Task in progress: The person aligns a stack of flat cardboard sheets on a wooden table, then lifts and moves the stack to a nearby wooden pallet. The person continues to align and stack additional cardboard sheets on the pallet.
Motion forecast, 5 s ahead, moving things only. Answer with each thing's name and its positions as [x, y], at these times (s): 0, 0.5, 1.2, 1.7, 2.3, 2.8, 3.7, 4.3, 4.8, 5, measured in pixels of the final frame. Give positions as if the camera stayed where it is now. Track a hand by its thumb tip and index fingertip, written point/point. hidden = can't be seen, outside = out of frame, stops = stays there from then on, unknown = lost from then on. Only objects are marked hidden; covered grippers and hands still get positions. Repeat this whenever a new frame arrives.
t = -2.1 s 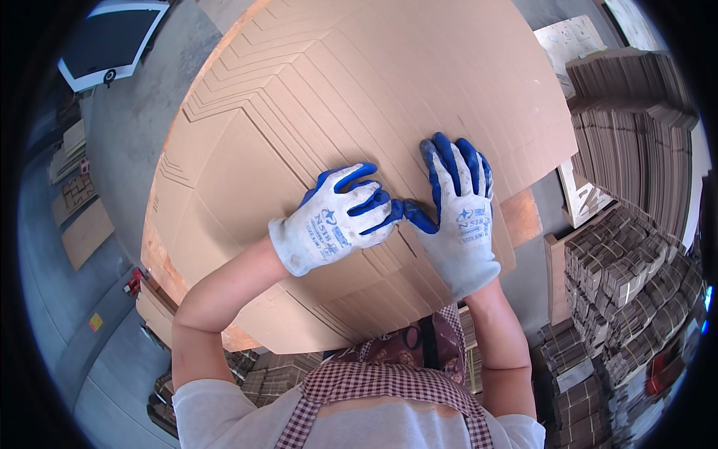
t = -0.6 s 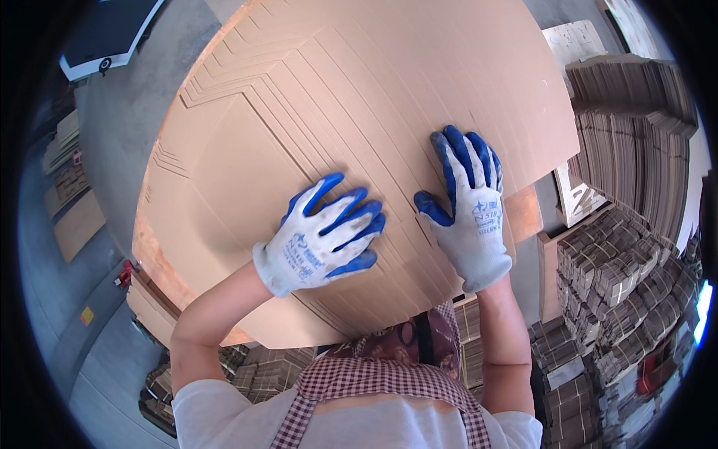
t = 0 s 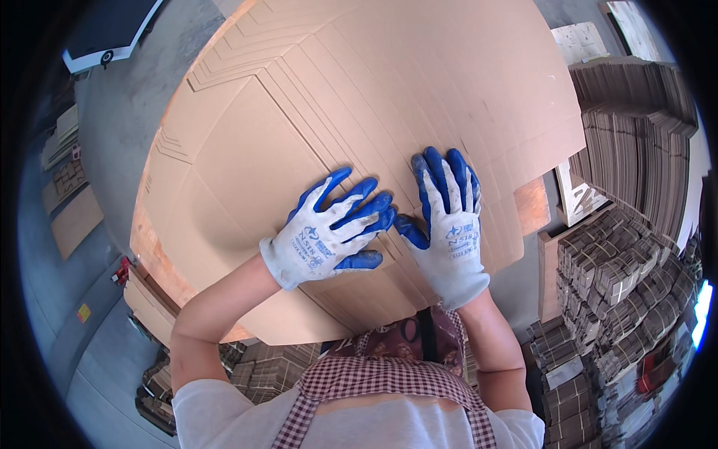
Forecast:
fanned stack of flat cardboard sheets: [352, 152] [351, 155] [366, 156] [357, 151] [363, 151] [363, 157] [355, 165] [362, 165] [351, 162] [348, 161]
left hand: [376, 262]/[392, 215] [371, 268]/[385, 225] [345, 182]/[359, 145] [342, 185]/[358, 148] [343, 186]/[358, 145] [346, 184]/[359, 145] [375, 237]/[400, 214] [388, 273]/[402, 263] [396, 272]/[405, 264] [395, 271]/[407, 264]
right hand: [404, 220]/[417, 159] [405, 219]/[419, 157] [388, 284]/[408, 251] [397, 278]/[406, 252] [405, 267]/[416, 245] [395, 218]/[422, 174] [404, 213]/[425, 166] [399, 206]/[421, 161] [403, 210]/[424, 163] [400, 212]/[425, 163]

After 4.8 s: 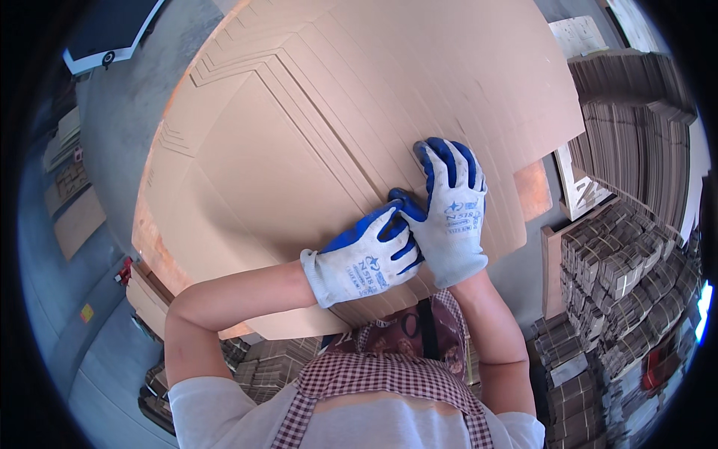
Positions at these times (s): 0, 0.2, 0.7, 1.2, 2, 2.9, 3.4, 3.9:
fanned stack of flat cardboard sheets: [350, 149] [346, 147] [339, 147] [339, 149] [332, 153] [328, 155] [324, 158] [314, 162]
left hand: [396, 260]/[406, 252] [395, 259]/[408, 252] [390, 264]/[413, 256] [386, 264]/[409, 255] [379, 275]/[392, 255] [367, 262]/[387, 255] [364, 270]/[386, 262] [363, 255]/[368, 226]
right hand: [402, 196]/[422, 148] [400, 198]/[423, 147] [402, 199]/[425, 148] [403, 198]/[428, 148] [377, 204]/[415, 141] [378, 205]/[416, 141] [365, 211]/[394, 147] [375, 209]/[386, 147]

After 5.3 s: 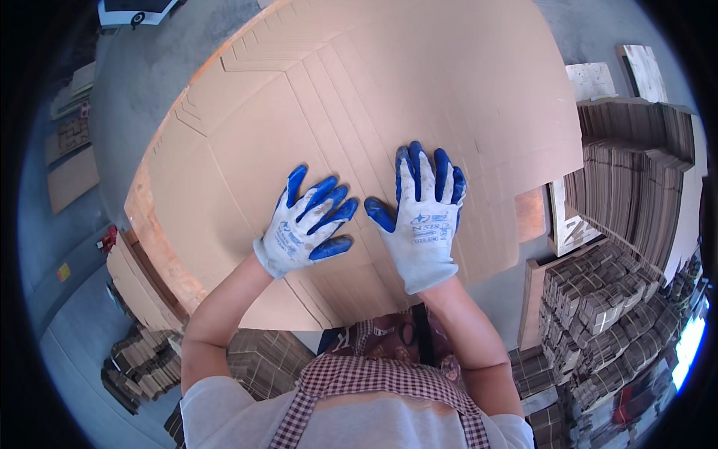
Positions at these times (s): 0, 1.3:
fanned stack of flat cardboard sheets: [352, 159] [389, 157]
left hand: [349, 243]/[355, 203] [490, 285]/[490, 261]
right hand: [371, 200]/[402, 153] [577, 270]/[577, 260]

